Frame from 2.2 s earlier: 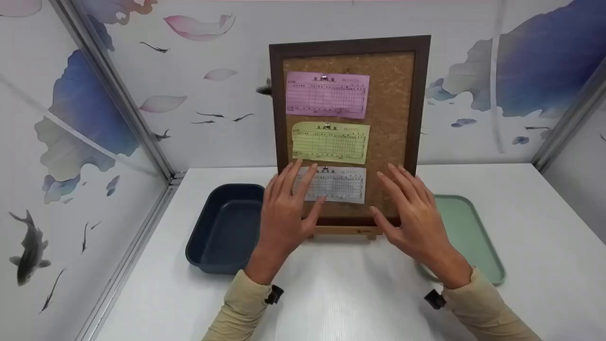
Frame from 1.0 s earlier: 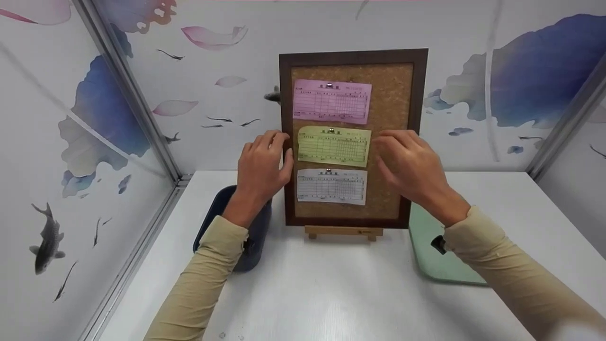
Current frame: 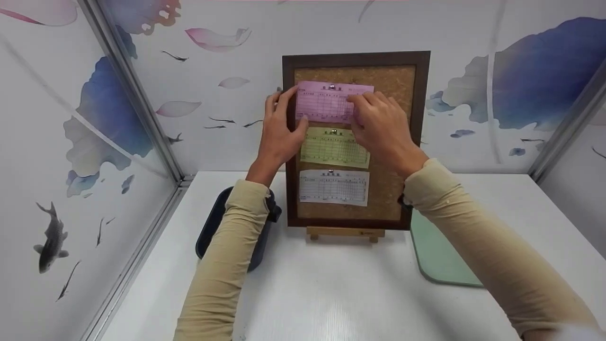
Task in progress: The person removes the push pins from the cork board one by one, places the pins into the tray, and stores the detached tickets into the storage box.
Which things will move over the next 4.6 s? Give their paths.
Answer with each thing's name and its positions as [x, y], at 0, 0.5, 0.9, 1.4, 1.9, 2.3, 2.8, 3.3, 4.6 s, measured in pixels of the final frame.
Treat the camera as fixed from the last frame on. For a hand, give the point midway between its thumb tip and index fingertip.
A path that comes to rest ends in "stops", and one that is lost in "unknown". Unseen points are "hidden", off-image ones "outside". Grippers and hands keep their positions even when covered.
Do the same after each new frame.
left hand: [306, 105] [306, 104] [306, 106] [308, 100] [309, 114] stops
right hand: [354, 111] [349, 101] [342, 97] [340, 94] [340, 92] [339, 89] [339, 88] [339, 87] [334, 87]

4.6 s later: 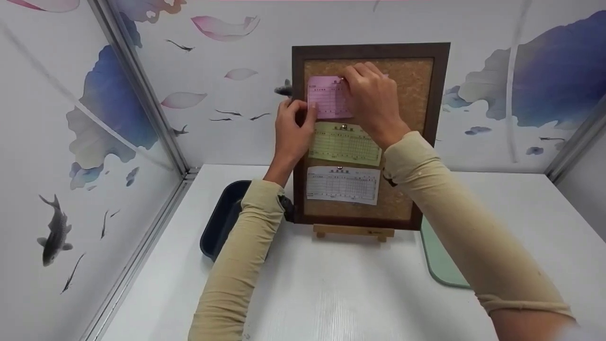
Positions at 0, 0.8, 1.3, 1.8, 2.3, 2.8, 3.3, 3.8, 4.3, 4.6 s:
pink paper ticket: [342, 98] [341, 97] [341, 98] [342, 98] [347, 102] [342, 105] [336, 118] [315, 131] [295, 146] [289, 151]
silver push pin: [343, 79] hidden hidden hidden hidden hidden [402, 108] [419, 139] [452, 170] [462, 178]
left hand: [320, 111] [315, 107] [315, 107] [315, 109] [317, 114] [312, 117] [307, 130] [291, 145] [268, 159] [262, 163]
right hand: [345, 80] [346, 82] [349, 82] [352, 85] [363, 88] [382, 97] [406, 115] [427, 143] [459, 172] [470, 181]

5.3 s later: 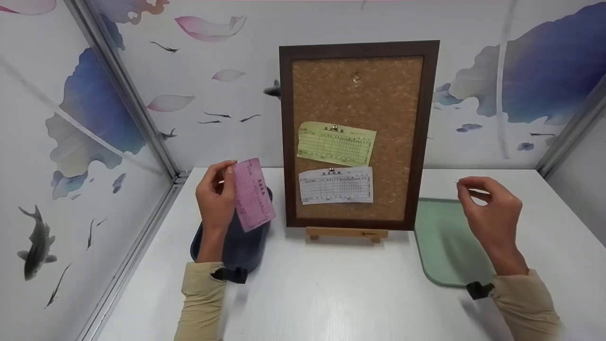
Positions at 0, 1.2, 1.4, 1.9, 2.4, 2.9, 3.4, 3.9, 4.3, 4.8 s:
pink paper ticket: [252, 194] [239, 207] [233, 213] [242, 227] [242, 228] [239, 235] stops
silver push pin: [457, 183] [449, 203] [449, 209] [447, 220] [446, 223] stops
left hand: [239, 168] [228, 178] [228, 183] [237, 196] [233, 192] [238, 190] [241, 187] [250, 186] [262, 184] [284, 180]
right hand: [463, 186] [452, 205] [453, 211] [451, 221] [450, 224] [452, 224] [454, 221] [455, 212] [449, 202] [437, 191]

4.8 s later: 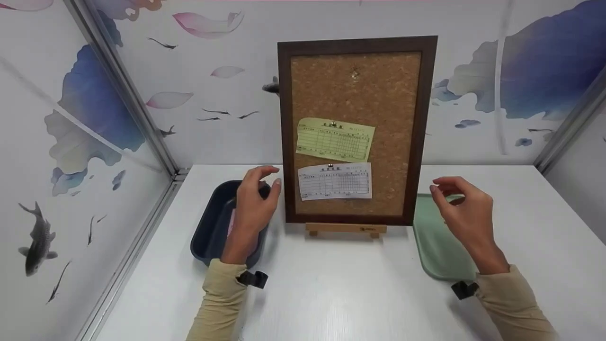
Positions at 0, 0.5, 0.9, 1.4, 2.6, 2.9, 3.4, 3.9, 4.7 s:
left hand: [283, 176] [298, 162] [301, 147] [305, 136] [310, 148] stops
right hand: [435, 186] [405, 178] [385, 165] [362, 147] [340, 126] stops

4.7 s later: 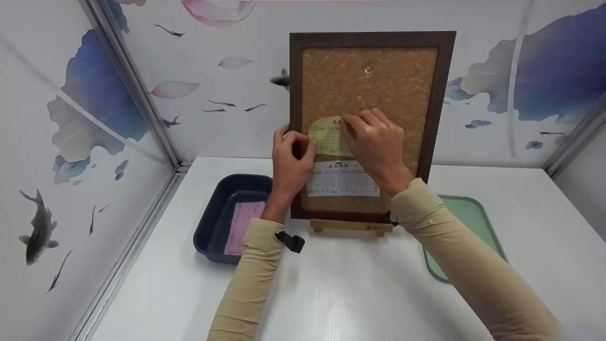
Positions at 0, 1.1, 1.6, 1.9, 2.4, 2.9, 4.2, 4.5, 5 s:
yellow-green paper ticket: [336, 137] [338, 137] [338, 137] [338, 137] [337, 138] [336, 138] [338, 140] [338, 140] [318, 136]
silver push pin: [342, 119] [343, 119] [341, 120] [341, 119] [342, 119] [343, 119] [346, 124] [356, 127] [392, 132]
left hand: [318, 144] [317, 144] [318, 144] [318, 144] [318, 145] [318, 144] [318, 147] [314, 148] [292, 150]
right hand: [347, 120] [350, 124] [349, 123] [348, 123] [349, 122] [350, 122] [353, 127] [361, 131] [398, 135]

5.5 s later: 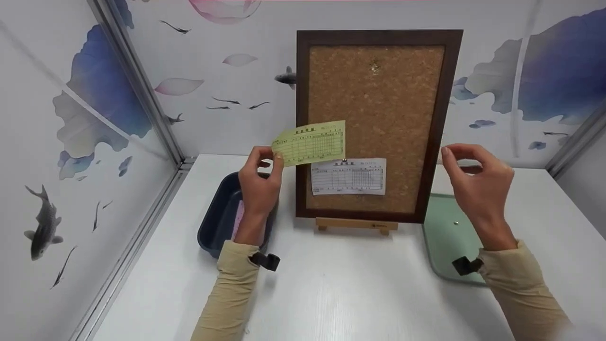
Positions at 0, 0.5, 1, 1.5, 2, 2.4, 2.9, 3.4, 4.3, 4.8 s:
yellow-green paper ticket: [310, 143] [296, 155] [288, 163] [274, 183] [257, 198] [256, 215] [256, 216] [255, 216] [256, 221] [256, 221]
silver push pin: [443, 148] [465, 178] [468, 185] [468, 192] [460, 207] [459, 219] [460, 221] [460, 221] [458, 223] hidden
left hand: [285, 155] [270, 164] [260, 167] [256, 167] [253, 174] [256, 194] [255, 195] [253, 193] [277, 182] [307, 169]
right hand: [449, 151] [472, 180] [474, 187] [472, 193] [464, 208] [462, 219] [464, 223] [465, 222] [472, 193] [441, 183]

